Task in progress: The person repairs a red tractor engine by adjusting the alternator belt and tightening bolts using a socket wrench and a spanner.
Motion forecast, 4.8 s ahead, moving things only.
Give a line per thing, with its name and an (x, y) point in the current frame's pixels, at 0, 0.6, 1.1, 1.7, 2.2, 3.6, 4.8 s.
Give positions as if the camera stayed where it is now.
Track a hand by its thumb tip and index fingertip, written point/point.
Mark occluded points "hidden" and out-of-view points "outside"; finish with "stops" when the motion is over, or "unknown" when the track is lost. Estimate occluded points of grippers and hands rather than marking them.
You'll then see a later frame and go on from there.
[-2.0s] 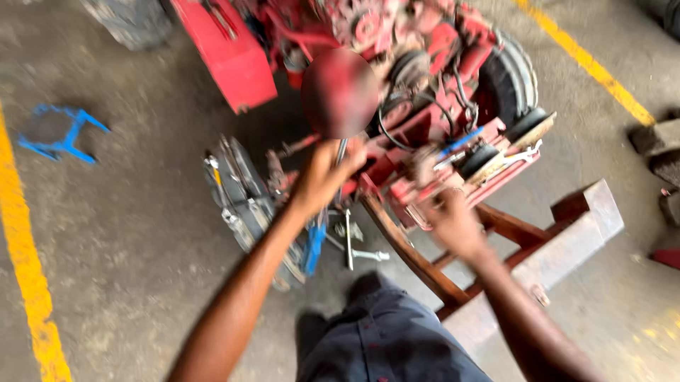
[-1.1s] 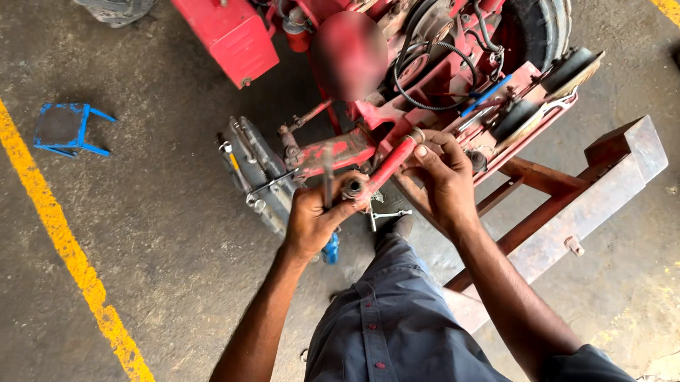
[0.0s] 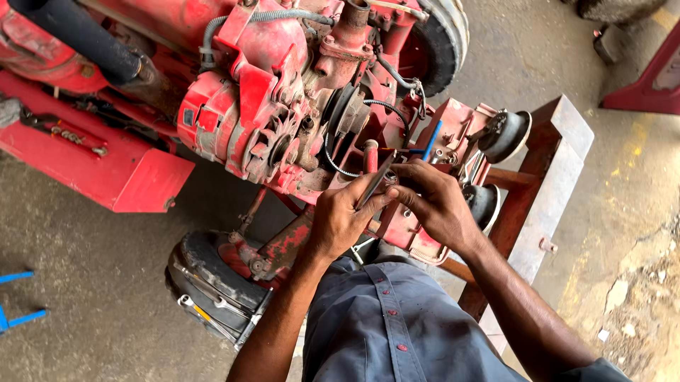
red bent pipe with hose clamp: (372, 170) (379, 165) (349, 146) (344, 121) (344, 117) (359, 154) (374, 188)
long blue-handled screwdriver: (367, 194) (356, 190) (328, 192) (328, 155) (331, 145) (369, 189) (352, 209)
dark cloth rag: hidden hidden (335, 212) hidden hidden hidden (354, 232)
left hand: (389, 194)/(387, 180) (387, 189)/(379, 171) (352, 165)/(356, 157) (354, 132)/(339, 117) (351, 130)/(339, 112) (385, 182)/(376, 165) (381, 188)/(382, 194)
right hand: (392, 190)/(392, 169) (393, 145)/(386, 157) (360, 129)/(347, 128) (345, 118)/(338, 104) (342, 121)/(338, 103) (379, 189)/(387, 167) (394, 191)/(388, 180)

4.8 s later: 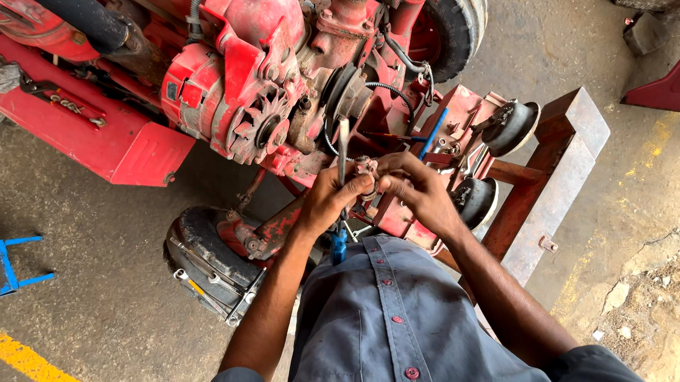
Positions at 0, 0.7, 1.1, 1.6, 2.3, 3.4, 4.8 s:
red bent pipe with hose clamp: (364, 177) (362, 173) (362, 174) (367, 175) (353, 187) (295, 237) (299, 198)
long blue-handled screwdriver: (341, 196) (338, 180) (333, 180) (338, 181) (324, 186) (280, 244) (295, 226)
dark cloth rag: (341, 220) (340, 213) (336, 211) (335, 215) (327, 219) hidden hidden
left hand: (371, 177)/(373, 183) (363, 163)/(370, 168) (358, 155)/(367, 162) (366, 160)/(373, 166) (345, 151)/(358, 168) (297, 244)/(298, 247) (322, 230)/(323, 210)
right hand: (383, 182)/(380, 169) (366, 196)/(368, 176) (371, 195)/(367, 177) (373, 202)/(374, 177) (360, 217)/(359, 199) (282, 148)/(284, 156) (333, 222)/(331, 213)

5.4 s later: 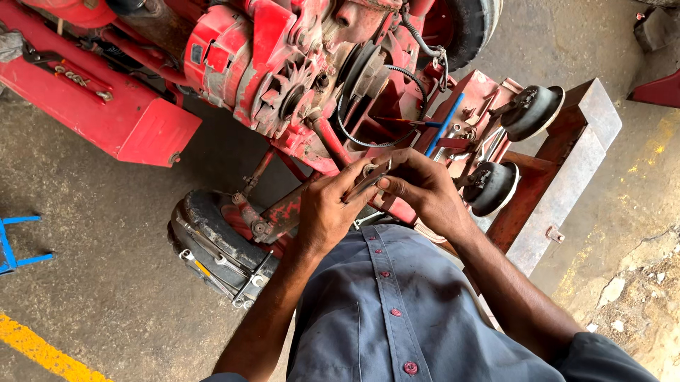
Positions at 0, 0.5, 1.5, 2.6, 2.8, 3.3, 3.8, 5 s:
red bent pipe with hose clamp: (342, 155) (351, 153) (370, 167) (403, 111) (401, 130) (382, 196) (371, 250) (374, 291)
long blue-handled screwdriver: (359, 187) (358, 185) (362, 186) (442, 172) (609, 207) (492, 202) (433, 200) (451, 206)
dark cloth rag: hidden hidden hidden (486, 194) (491, 216) (474, 322) outside hidden
left hand: (378, 186)/(370, 155) (384, 184)/(382, 160) (383, 193)/(367, 192) (400, 120)/(403, 125) (403, 144)/(405, 148) (390, 214)/(381, 210) (384, 262)/(374, 258) (396, 302)/(368, 279)
right hand: (384, 181)/(377, 169) (395, 180)/(385, 160) (394, 173)/(392, 169) (421, 251)/(420, 232) (545, 247)/(563, 228) (453, 199)/(459, 201) (441, 186)/(446, 175) (393, 282)/(389, 275)

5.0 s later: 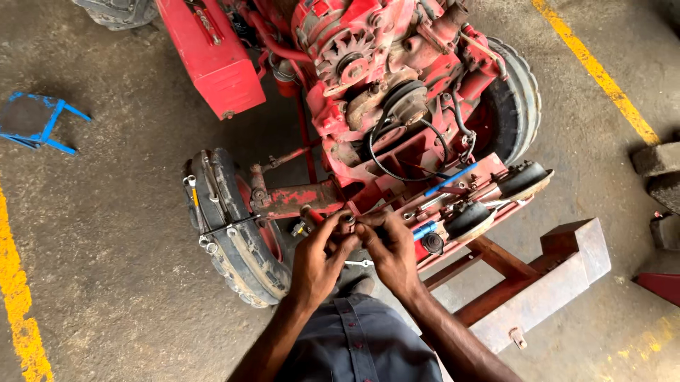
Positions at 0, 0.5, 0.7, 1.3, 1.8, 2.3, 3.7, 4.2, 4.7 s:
red bent pipe with hose clamp: (344, 226) (365, 223) (347, 210) (379, 203) (303, 214) (203, 261) (367, 220) (378, 214) (354, 196)
blue T-handle socket wrench: (449, 179) (449, 179) (449, 179) (449, 179) (449, 179) (449, 179) (440, 186) (433, 163) (533, 183)
dark cloth rag: hidden hidden hidden hidden (325, 243) (248, 208) (217, 215) stops
left hand: (357, 241)/(344, 212) (377, 235)/(364, 208) (390, 235)/(381, 208) (398, 227)/(391, 202) (304, 216)/(309, 207) (193, 252)/(204, 253) (358, 193)/(368, 214) (367, 194)/(384, 195) (349, 185)/(363, 188)
right hand: (362, 227)/(361, 223) (383, 225)/(376, 214) (397, 231)/(391, 217) (409, 228)/(405, 212) (334, 254)/(331, 243) (242, 213)/(247, 215) (438, 178)/(436, 172) (429, 164)/(425, 162) (557, 185)/(539, 179)

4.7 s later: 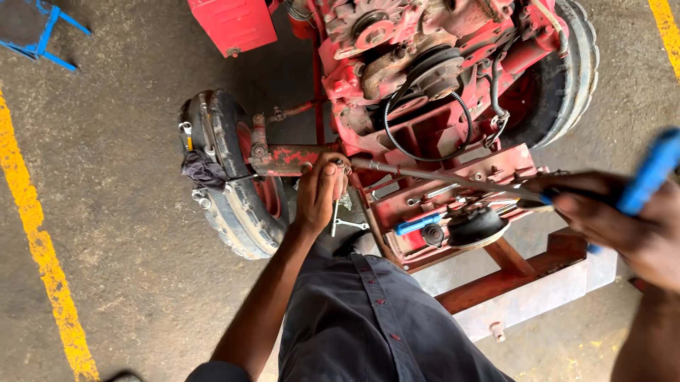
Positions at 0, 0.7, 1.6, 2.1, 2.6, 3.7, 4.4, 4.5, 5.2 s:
red bent pipe with hose clamp: (337, 175) (249, 144) (246, 145) (252, 157) (355, 222) (319, 211) (329, 222) (335, 210) (328, 219)
blue T-handle socket wrench: (542, 197) (494, 234) (480, 236) (456, 218) (417, 196) (386, 140) (375, 108) (381, 111) (423, 150)
left hand: (332, 163)/(349, 167) (297, 161)/(280, 136) (296, 159)/(278, 135) (294, 148)/(299, 141) (367, 187)/(365, 211) (320, 173)/(325, 196) (337, 174)/(341, 197) (332, 168)/(341, 189) (333, 178)/(337, 203)
right hand: (571, 203)/(553, 190) (524, 250)/(508, 229) (513, 240)/(490, 223) (484, 202)/(475, 209) (458, 126)/(458, 144) (388, 82)/(379, 85) (398, 119)/(406, 93) (422, 128)/(408, 117) (407, 107)/(402, 89)

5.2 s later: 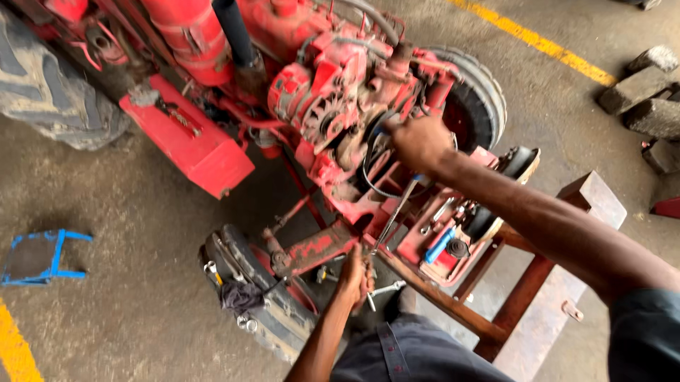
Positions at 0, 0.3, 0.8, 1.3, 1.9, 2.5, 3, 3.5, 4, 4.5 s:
red bent pipe with hose clamp: (365, 280) (391, 299) (353, 255) (372, 288) (363, 260) (362, 263) (372, 265) (357, 252) (382, 267) (349, 236)
blue T-handle socket wrench: (415, 178) (363, 186) (397, 182) (389, 174) (370, 179) (410, 157) (375, 152) (420, 173) (391, 157) (427, 149)
left hand: (350, 243)/(365, 262) (386, 249)/(389, 267) (330, 229)/(350, 245) (369, 242)/(378, 265) (348, 219)/(361, 240) (356, 224)/(369, 247) (359, 221)/(371, 244) (335, 226)/(353, 242) (371, 218)/(385, 243) (337, 211)/(347, 235)
right hand: (384, 157)/(372, 148) (318, 192)/(320, 173) (437, 149)/(427, 143) (361, 157)/(351, 150) (422, 120)/(383, 114) (374, 138)/(373, 135) (428, 124)/(410, 107) (394, 132)/(395, 135) (376, 149)/(377, 123) (390, 122)/(381, 127)

